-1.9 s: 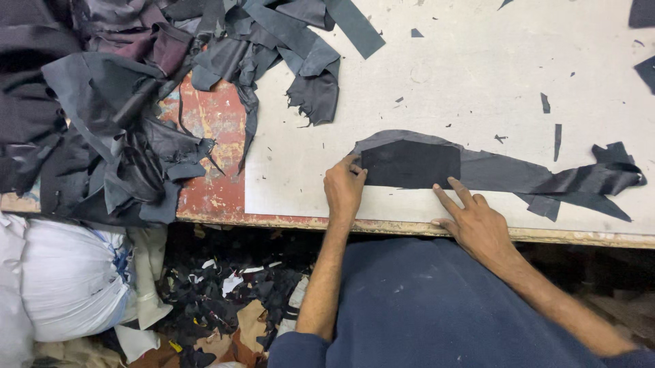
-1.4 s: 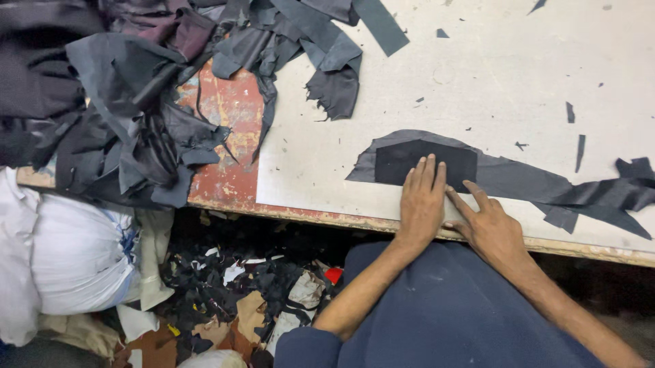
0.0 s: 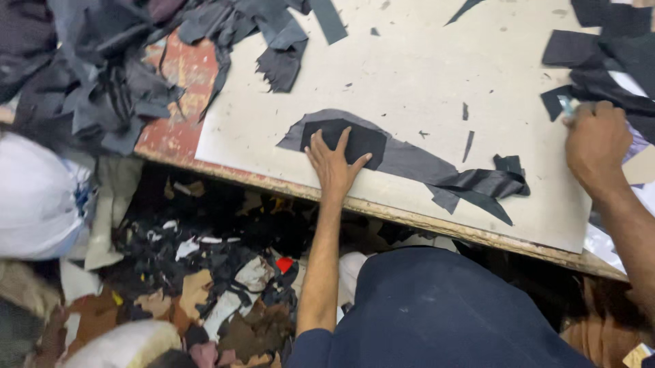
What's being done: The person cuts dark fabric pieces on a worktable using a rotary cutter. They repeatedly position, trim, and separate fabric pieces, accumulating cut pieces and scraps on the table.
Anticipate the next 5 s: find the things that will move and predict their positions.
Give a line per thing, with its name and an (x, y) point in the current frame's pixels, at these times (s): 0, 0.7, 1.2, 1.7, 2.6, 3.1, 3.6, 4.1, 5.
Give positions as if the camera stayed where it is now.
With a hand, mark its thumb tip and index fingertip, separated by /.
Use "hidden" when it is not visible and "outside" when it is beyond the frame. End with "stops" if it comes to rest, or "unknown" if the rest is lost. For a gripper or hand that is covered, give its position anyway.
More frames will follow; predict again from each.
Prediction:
teal-handled cutter: (566, 105) (419, 118) (411, 116) (487, 139) (357, 123) (428, 147) (321, 123) (372, 122) (333, 100)
left hand: (372, 155)/(346, 127) (374, 154)/(338, 128) (384, 166)/(344, 134) (383, 165)/(345, 133) (383, 167)/(345, 122) (379, 163)/(339, 123) (351, 154)/(326, 131) (353, 157)/(320, 132) (357, 154)/(333, 138)
right hand: (572, 125)/(578, 121) (402, 154)/(384, 156) (410, 158)/(392, 162) (456, 165)/(445, 158) (368, 134)/(373, 131) (433, 150)/(442, 151) (334, 127)/(336, 121) (387, 124)/(391, 122) (333, 140)/(316, 143)

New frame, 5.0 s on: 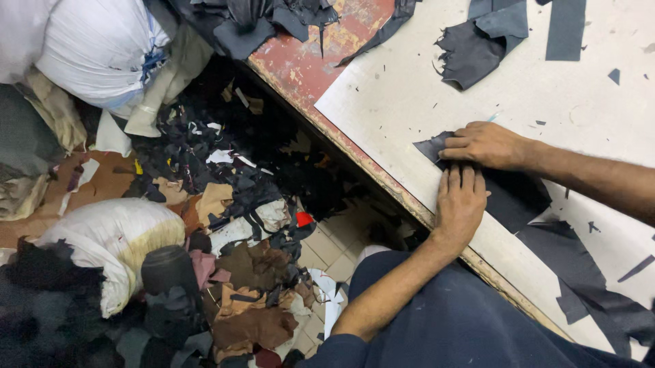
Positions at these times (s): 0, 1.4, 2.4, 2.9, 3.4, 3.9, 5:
black fabric pattern template: (504, 191) (495, 184) (562, 107) outside outside stops
tapered dark gray fabric remnant: (573, 266) (566, 263) (548, 269) hidden hidden hidden hidden
shaped gray fabric cutout: hidden hidden (510, 117) outside outside stops
teal-handled cutter: (492, 119) (567, 271) (554, 340) (556, 309) (557, 279) (559, 248) (509, 201)
rectangular gray fabric strip: (566, 29) (566, 29) (566, 29) (566, 29) outside (579, 205) (574, 174)
left hand: (488, 194)/(474, 164) (452, 151)/(429, 142) (511, 56)/(511, 52) outside (553, 61)/(554, 34) (567, 186)/(571, 188) (476, 111)/(475, 101)
right hand: (462, 160)/(440, 152) (566, 280)/(582, 265) (563, 346)/(563, 318) (558, 316)/(564, 300) (580, 268)/(591, 257) (521, 246)/(530, 231) (510, 219)/(509, 218)

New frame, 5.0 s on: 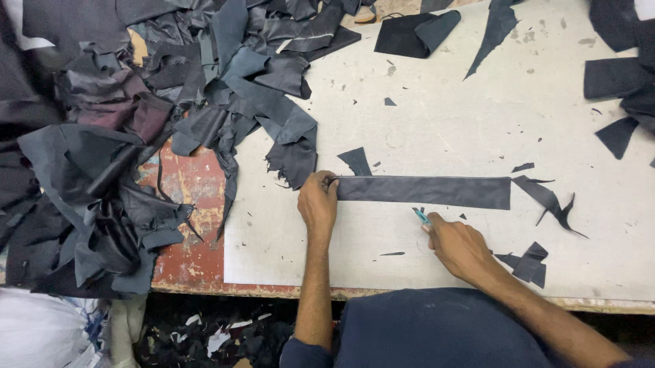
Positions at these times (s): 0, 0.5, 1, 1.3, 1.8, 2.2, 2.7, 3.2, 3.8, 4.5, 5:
teal-handled cutter: (422, 217) (445, 203) (449, 199) (451, 196) (456, 192) (580, 195) (610, 206) (642, 219) (567, 218) (557, 206) (569, 220)
rectangular gray fabric strip: (422, 191) (433, 212) hidden hidden hidden hidden hidden hidden hidden hidden hidden
long ragged dark fabric strip: (290, 131) (290, 131) (295, 135) (405, 173) (397, 171) (439, 153) (464, 236) (453, 232) (427, 286) (423, 233) (423, 241)
small angular gray fabric scrap: (528, 265) (528, 265) (528, 265) (528, 265) (528, 265) (528, 265) (528, 265) (528, 265) (528, 265) (528, 265) (542, 286)
left hand: (338, 183)/(331, 177) (397, 218)/(396, 206) (357, 182)/(350, 176) (520, 279)/(532, 237) (302, 102)/(284, 79) (296, 132)/(298, 129) (286, 255)/(282, 253) (276, 226)/(266, 226) (242, 344)/(240, 341) (264, 208)/(236, 203) (552, 290)/(547, 238)
right hand: (434, 231)/(435, 228) (434, 219)/(440, 200) (523, 233)/(533, 233) (559, 242)/(563, 239) (455, 202)/(451, 164) (570, 207)/(566, 187) (607, 236)/(610, 222) (590, 234)/(597, 224) (531, 220)/(540, 214) (547, 220)/(562, 204) (570, 232)/(579, 221)

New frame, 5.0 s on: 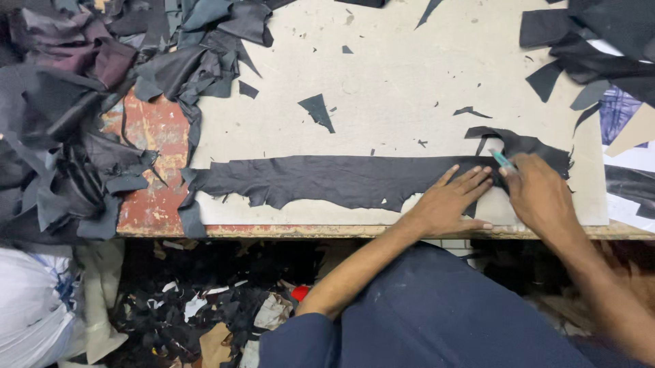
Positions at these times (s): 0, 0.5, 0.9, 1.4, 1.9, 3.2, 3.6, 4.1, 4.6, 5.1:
teal-handled cutter: (504, 162) (500, 234) (480, 171) (467, 165) (541, 238) (543, 229) (380, 156) (382, 207) (326, 187) (462, 193)
long ragged dark fabric strip: (374, 181) (349, 181) stops
small angular gray fabric scrap: (476, 219) (486, 238) hidden hidden hidden hidden hidden hidden hidden hidden
left hand: (486, 225)/(486, 180) (438, 211)/(444, 164) (458, 193)/(461, 180) (464, 161)/(459, 146) (404, 188)/(406, 155) (362, 181)/(356, 148) (362, 161)/(353, 140) (336, 198)/(336, 161) (263, 197)/(258, 163) (273, 206)/(264, 165)
right hand: (503, 171)/(512, 163) (501, 251)/(509, 251) (481, 186)/(489, 193) (466, 183)/(471, 183) (479, 225)/(468, 212) (478, 212)/(476, 202) (370, 167)/(374, 164) (377, 219)/(382, 210) (287, 199)/(279, 192) (415, 200)/(399, 186)

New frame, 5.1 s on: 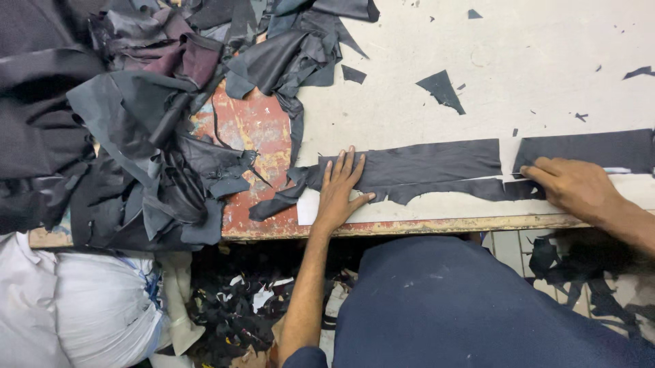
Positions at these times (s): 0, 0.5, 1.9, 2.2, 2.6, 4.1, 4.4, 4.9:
teal-handled cutter: (614, 171) (375, 151) (628, 107) outside outside hidden hidden hidden
long ragged dark fabric strip: (471, 166) (471, 166) (452, 188) (511, 133) (578, 141) hidden hidden hidden
bunch of trimmed dark fabric rectangles: hidden hidden (591, 134) outside outside stops
broad angular dark fabric piece: hidden hidden (288, 55) (288, 55) (288, 55) (273, 59) outside (559, 39)
left hand: (377, 199)/(363, 156) (360, 148)/(356, 142) (350, 152)/(344, 150) (582, 148)/(585, 138) outside (358, 174)/(347, 155) (299, 113)/(277, 100) (385, 114)/(379, 97)
right hand: (543, 182)/(520, 168) (376, 157)/(380, 150) (606, 110)/(608, 104) outside outside (309, 61)/(292, 58) outside (546, 128)/(583, 91)

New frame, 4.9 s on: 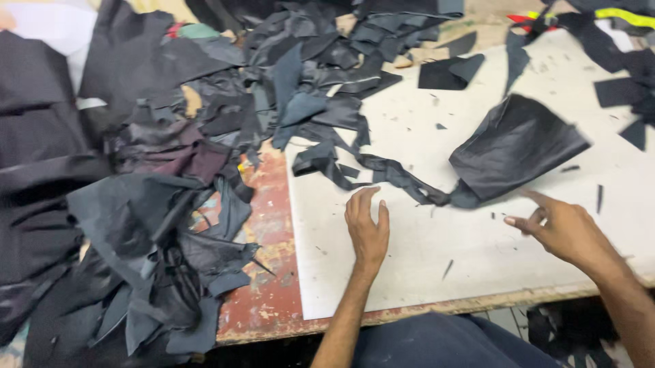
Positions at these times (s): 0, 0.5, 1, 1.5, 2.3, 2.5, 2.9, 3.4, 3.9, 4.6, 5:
black fabric pattern template: (439, 75) (439, 75) (439, 75) (439, 75) (439, 75) (439, 75) (439, 75) (439, 75) (439, 75) (472, 70) (530, 100)
shaped gray fabric cutout: (466, 70) (466, 70) (466, 70) (466, 70) (466, 70) (466, 70) (466, 70) (466, 70) (466, 70) (444, 63) (489, 66)
broad angular dark fabric piece: (517, 148) (523, 169) (553, 129) (514, 206) (523, 195) (521, 199) (522, 190) (528, 190) (516, 200) (517, 191) (521, 195)
left hand: (383, 204)/(376, 190) (441, 199)/(442, 192) (413, 145)/(414, 159) (421, 241)/(408, 239) (476, 266)/(485, 248) (472, 264)/(475, 250) (466, 265)/(474, 260) (493, 167)/(486, 138) (463, 164)/(456, 154) (465, 167)/(464, 158) (464, 164)/(462, 159)
right hand: (521, 212)/(540, 182) (541, 182)/(549, 174) (564, 82)/(572, 72) (530, 213)/(525, 193) (487, 183)/(478, 155) (479, 162)/(489, 131) (454, 269)/(447, 227) (471, 276)/(465, 234) (514, 193)/(506, 180) (482, 85)/(476, 83) (543, 95)/(540, 90)

